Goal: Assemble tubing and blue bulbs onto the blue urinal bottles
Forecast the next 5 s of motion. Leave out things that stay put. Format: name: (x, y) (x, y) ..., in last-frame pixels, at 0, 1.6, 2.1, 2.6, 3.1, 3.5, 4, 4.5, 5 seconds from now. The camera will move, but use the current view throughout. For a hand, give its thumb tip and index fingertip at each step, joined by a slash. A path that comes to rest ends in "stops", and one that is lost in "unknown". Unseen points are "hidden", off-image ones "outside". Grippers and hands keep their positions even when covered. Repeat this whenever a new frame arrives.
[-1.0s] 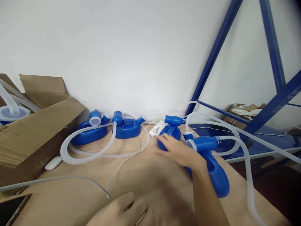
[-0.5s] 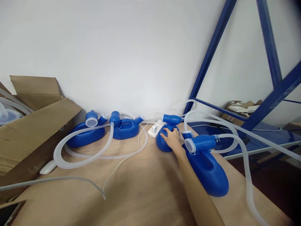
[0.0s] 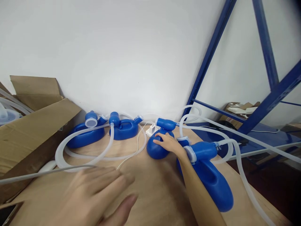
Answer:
blue urinal bottle: (159, 146) hidden hidden (113, 187) (115, 186) (135, 190) (152, 193) stops
blue urinal bottle with tube and bulb: (211, 179) (232, 191) (216, 157) (204, 133) (183, 132) (186, 134) stops
blue bulb with handle: (166, 124) hidden hidden (111, 153) (112, 151) (129, 156) (148, 155) (149, 155) (151, 153)
translucent ribbed tube: (193, 108) hidden hidden (183, 158) (179, 159) (204, 157) (225, 159) stops
translucent lid with tab: hidden hidden hidden (98, 151) (99, 151) (115, 157) (131, 155) stops
right hand: (154, 139)/(156, 136) (244, 196)/(250, 197) unknown

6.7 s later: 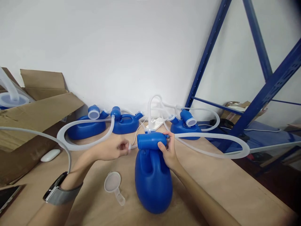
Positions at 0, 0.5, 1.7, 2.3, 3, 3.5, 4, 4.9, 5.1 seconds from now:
translucent ribbed tube: (220, 136) (220, 136) (220, 130) (219, 127) (218, 128) (216, 127) (218, 128) (224, 126) (222, 124)
white plastic ring: (129, 147) (120, 173) stops
left hand: (130, 153)/(125, 155) (134, 148)/(136, 140) (148, 151)/(140, 142) (150, 152)/(140, 144) (151, 153)/(143, 145) (151, 151)/(141, 145) (150, 153)/(142, 145) stops
right hand: (158, 141)/(163, 135) (169, 137)/(170, 132) (167, 134)/(175, 123) (168, 133)/(171, 122) (167, 132)/(169, 120) (166, 131)/(169, 121) (169, 132)/(167, 139) (171, 133)/(169, 142) (175, 132)/(171, 138)

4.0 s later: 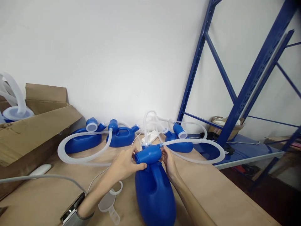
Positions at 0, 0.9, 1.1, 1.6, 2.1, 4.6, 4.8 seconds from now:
blue bulb with handle: (149, 154) (158, 156) (157, 157) (161, 159) (154, 151) (127, 166) (125, 169)
translucent ribbed tube: (200, 141) (203, 139) (202, 137) (207, 141) (198, 138) (214, 182) (214, 182)
left hand: (146, 165)/(139, 157) (147, 165)/(138, 158) (147, 166)/(138, 159) (148, 167)/(144, 153) (150, 158)/(144, 156) (124, 166)/(123, 157) (126, 158)/(126, 154)
right hand: (163, 145)/(162, 152) (164, 145)/(163, 154) (168, 144)/(165, 150) (178, 132)/(173, 139) (166, 127)/(168, 140) unknown

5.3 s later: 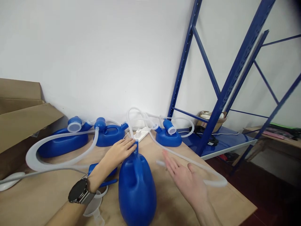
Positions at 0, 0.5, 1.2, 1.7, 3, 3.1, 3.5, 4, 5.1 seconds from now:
blue urinal bottle: (137, 188) (142, 188) (140, 190) (141, 188) (149, 166) (150, 164) (145, 160) (144, 163) (145, 164)
translucent ribbed tube: (200, 166) (186, 171) (185, 169) (185, 167) (187, 161) (189, 161) (171, 175) stops
left hand: (129, 148)/(137, 147) (129, 150)/(134, 150) (120, 133)/(124, 142) (121, 132)/(124, 140) (130, 148)/(128, 147) (130, 149)/(128, 146) (128, 151)/(122, 153) (130, 153)/(122, 156) (133, 154)/(122, 157)
right hand: (188, 155)/(169, 153) (131, 177)/(139, 145) (139, 180)/(135, 149) (141, 179)/(136, 149) (146, 161)/(136, 145) (146, 159)/(136, 146) (142, 151)/(133, 144) (133, 147)/(131, 145) (132, 148)/(129, 144)

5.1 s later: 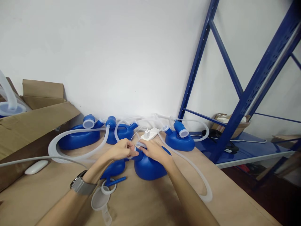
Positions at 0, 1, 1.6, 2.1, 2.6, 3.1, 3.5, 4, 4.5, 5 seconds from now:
blue urinal bottle: (152, 165) (158, 156) (155, 156) stops
blue bulb with handle: (114, 169) (114, 169) (112, 169) (112, 169) (120, 173) (120, 178) (120, 179) (120, 182) (121, 181) (130, 172)
white plastic ring: hidden (102, 164) (104, 167) (90, 163) (108, 171) (107, 176) (107, 177) (108, 180) (109, 179) (118, 171)
left hand: (140, 154)/(130, 155) (105, 170)/(104, 172) (105, 170)/(101, 175) (93, 168)/(93, 165) (109, 178)/(110, 161) (110, 183)/(112, 163) (110, 182)/(112, 163) (111, 192)/(114, 165) (112, 189)/(115, 163) (109, 202)/(116, 176)
right hand: (140, 148)/(137, 144) (139, 159)/(130, 150) (118, 168)/(120, 155) (122, 167)/(127, 154) (130, 167)/(135, 159) (129, 170)/(133, 168) (129, 170)/(132, 167) (125, 177)/(126, 168) (126, 176)/(127, 168) (135, 169)/(136, 161)

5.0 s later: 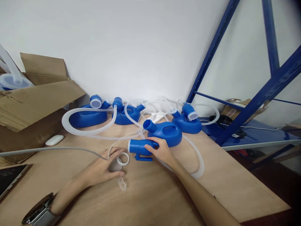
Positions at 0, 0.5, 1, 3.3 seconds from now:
blue urinal bottle: (166, 134) (165, 135) (165, 139) (178, 141)
blue bulb with handle: (142, 147) (142, 153) stops
translucent lid with tab: (116, 167) (116, 167) (116, 167) (118, 176)
white plastic ring: (123, 159) (123, 155) (138, 152) (156, 126)
left hand: (122, 170)/(126, 150) (123, 158)/(126, 153) (133, 148)/(139, 141) (120, 192)/(128, 173)
right hand: (145, 145)/(145, 139) (158, 133)/(159, 124) (160, 131)/(165, 125) (140, 157)/(141, 146)

